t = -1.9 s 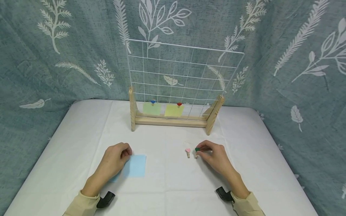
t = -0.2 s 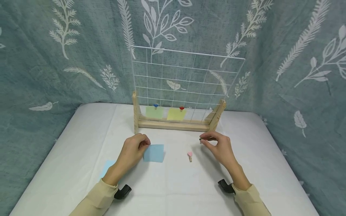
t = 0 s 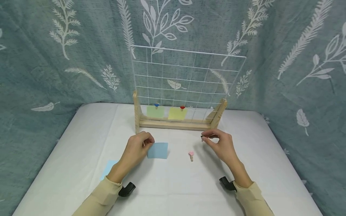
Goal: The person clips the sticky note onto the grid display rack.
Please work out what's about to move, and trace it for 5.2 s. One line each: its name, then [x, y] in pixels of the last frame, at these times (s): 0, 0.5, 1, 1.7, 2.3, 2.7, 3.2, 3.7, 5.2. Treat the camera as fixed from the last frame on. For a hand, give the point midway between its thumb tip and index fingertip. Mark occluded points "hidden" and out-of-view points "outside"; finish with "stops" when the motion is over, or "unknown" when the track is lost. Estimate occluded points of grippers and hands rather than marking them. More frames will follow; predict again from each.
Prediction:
light blue sticky note: [158, 151] [164, 147] [169, 144] [180, 136] [188, 131] [192, 128] [196, 124] [198, 122] [201, 117]
small clothespin with green heart: [202, 138] [203, 133] [202, 129] [205, 122] [205, 117] [206, 115] [205, 111] [205, 109] [203, 109]
left hand: [157, 142] [163, 139] [168, 135] [180, 129] [187, 124] [191, 121] [194, 118] [197, 116] [199, 111]
right hand: [206, 135] [206, 131] [205, 127] [209, 120] [208, 115] [209, 113] [209, 110] [209, 108] [207, 108]

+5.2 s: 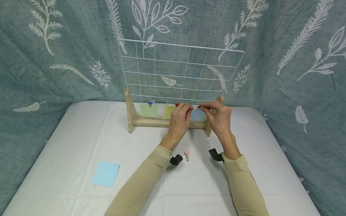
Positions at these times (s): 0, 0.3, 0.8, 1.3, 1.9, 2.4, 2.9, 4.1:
left hand: [195, 109] [195, 109] [194, 110] [193, 111] [191, 118] [187, 123] [181, 128] [164, 137]
right hand: [203, 106] [203, 106] [203, 106] [203, 106] [202, 115] [198, 128] [196, 137] [205, 149]

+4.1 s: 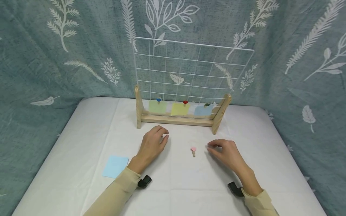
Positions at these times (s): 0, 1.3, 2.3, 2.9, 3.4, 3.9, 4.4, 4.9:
left hand: [172, 134] [138, 139] [123, 156] [120, 160] [121, 157] stops
right hand: [211, 146] [214, 151] [214, 151] [214, 149] [208, 148] [201, 146] [197, 147] [196, 149]

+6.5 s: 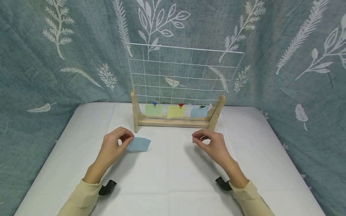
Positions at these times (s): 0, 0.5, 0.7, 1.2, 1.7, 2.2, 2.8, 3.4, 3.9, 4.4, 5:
light blue sticky note: [138, 145] [148, 136] [150, 131] [153, 121] [157, 114] [161, 106] [164, 101] [167, 97] stops
small clothespin with pink heart: [194, 140] [195, 135] [194, 133] [192, 129] [189, 120] [186, 111] [185, 102] [178, 93] [173, 88] [169, 87] [169, 87]
left hand: [138, 137] [146, 128] [148, 124] [151, 114] [155, 106] [158, 99] [161, 95] [164, 90] stops
right hand: [196, 137] [199, 132] [198, 130] [196, 126] [193, 118] [190, 110] [189, 101] [182, 92] [178, 86] [174, 86] [174, 85]

